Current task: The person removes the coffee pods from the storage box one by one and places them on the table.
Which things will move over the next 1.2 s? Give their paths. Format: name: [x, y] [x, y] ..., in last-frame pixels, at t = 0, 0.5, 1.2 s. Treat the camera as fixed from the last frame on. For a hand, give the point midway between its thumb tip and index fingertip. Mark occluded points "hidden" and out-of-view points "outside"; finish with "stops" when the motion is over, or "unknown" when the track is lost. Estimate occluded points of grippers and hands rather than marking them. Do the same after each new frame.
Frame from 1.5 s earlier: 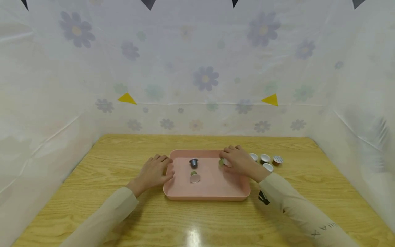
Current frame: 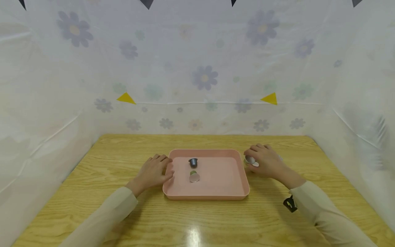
green coffee pod with silver lid: [249, 161] [262, 161] [276, 163]
right hand: [247, 160] [259, 161] [274, 163]

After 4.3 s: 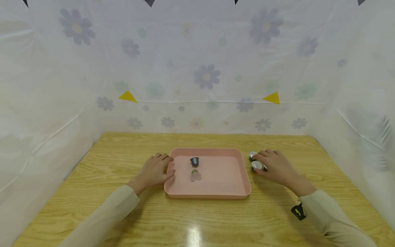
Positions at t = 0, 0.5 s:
right hand: [255, 164] [245, 166]

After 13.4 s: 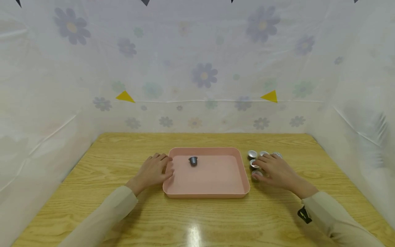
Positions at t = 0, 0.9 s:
right hand: [255, 171] [240, 164]

